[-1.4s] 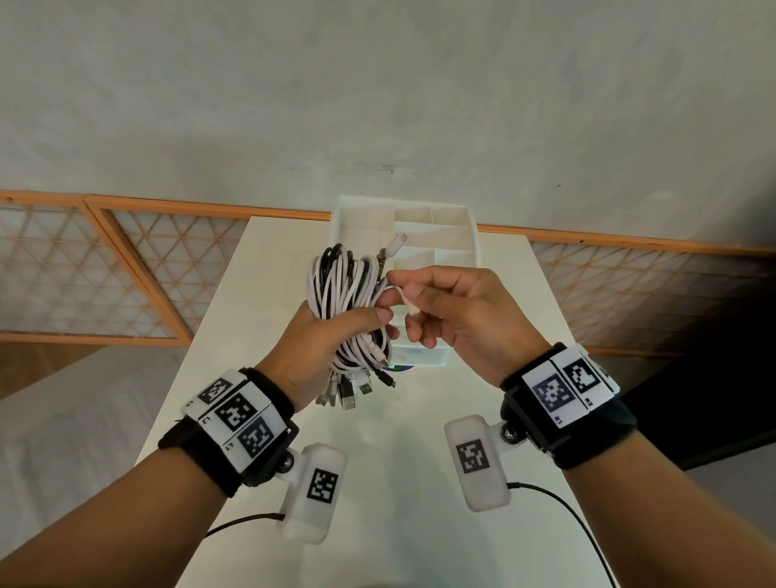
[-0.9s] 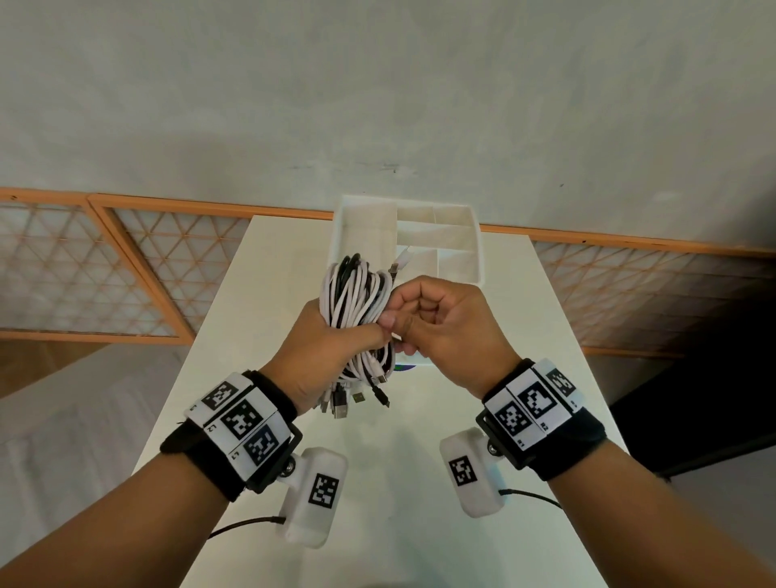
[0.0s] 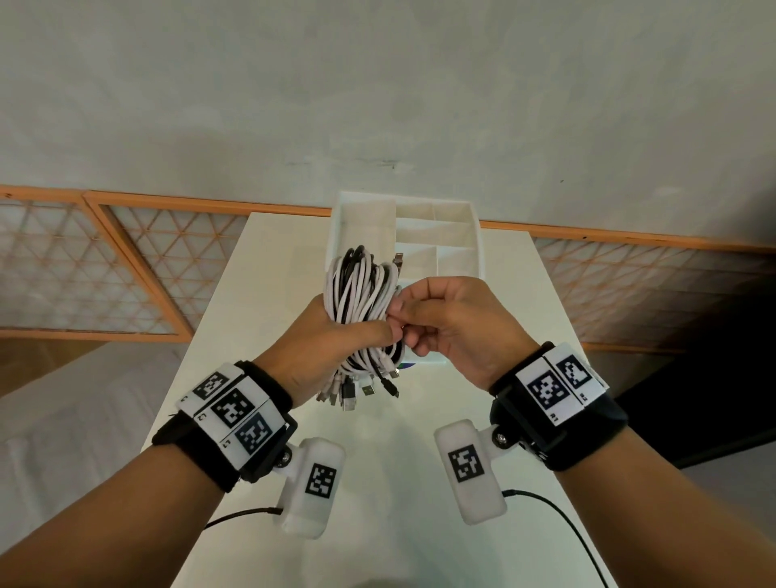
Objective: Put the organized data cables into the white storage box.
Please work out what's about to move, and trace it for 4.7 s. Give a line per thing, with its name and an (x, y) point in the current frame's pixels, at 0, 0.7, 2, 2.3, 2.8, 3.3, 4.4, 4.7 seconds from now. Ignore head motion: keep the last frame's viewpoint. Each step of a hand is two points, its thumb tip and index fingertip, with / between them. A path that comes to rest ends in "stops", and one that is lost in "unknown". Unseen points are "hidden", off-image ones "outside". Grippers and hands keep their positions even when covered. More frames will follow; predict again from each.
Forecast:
bundle of white and black data cables: (363, 318) (366, 332) (363, 324) (365, 322) (376, 320) (382, 326) (378, 338) (375, 335)
left hand: (397, 331)/(404, 315) (390, 345)/(409, 317) (407, 316)/(408, 301) (407, 312)/(403, 305) (403, 326)/(409, 310) (408, 327)/(420, 318) (386, 346)/(386, 331) (378, 338)/(373, 326)
right hand: (392, 311)/(394, 314) (386, 331)/(403, 317) (406, 325)/(397, 310) (408, 320)/(396, 326) (408, 333)/(399, 339) (366, 372)/(378, 289) (371, 389)/(375, 314) (349, 397)/(372, 313)

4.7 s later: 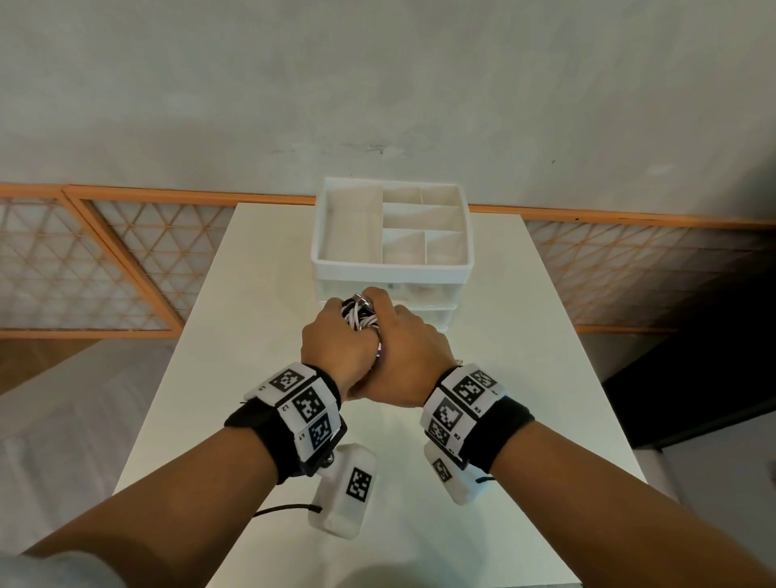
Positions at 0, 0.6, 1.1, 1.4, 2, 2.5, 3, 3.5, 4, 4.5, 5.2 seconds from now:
bundle of white and black data cables: (363, 323) (365, 331) (427, 329) (427, 329) (411, 312) (368, 325) (380, 340) (389, 345) (384, 327) (385, 319) (372, 309)
clear plastic drawer: (403, 315) (403, 315) (403, 315) (389, 312) (383, 338) (381, 346) (381, 346) (381, 346) (385, 332) (385, 323) (382, 325)
left hand: (366, 325)/(361, 314) (375, 334)/(368, 335) (378, 329)/(378, 328) (395, 305)/(395, 315) (365, 350)/(362, 333) (336, 357)/(348, 352) (368, 352)/(384, 346) (375, 352)/(383, 346) (382, 351)/(379, 320) (382, 346)/(376, 323) (352, 358)/(349, 331)
right hand: (338, 386)/(360, 301) (351, 381)/(365, 308) (419, 361)/(427, 311) (416, 365)/(428, 314) (406, 349)/(411, 290) (378, 359)/(361, 303) (368, 374)/(361, 320) (390, 388)/(401, 354) (388, 357)/(396, 341) (390, 341)/(400, 343) (422, 345)/(408, 337)

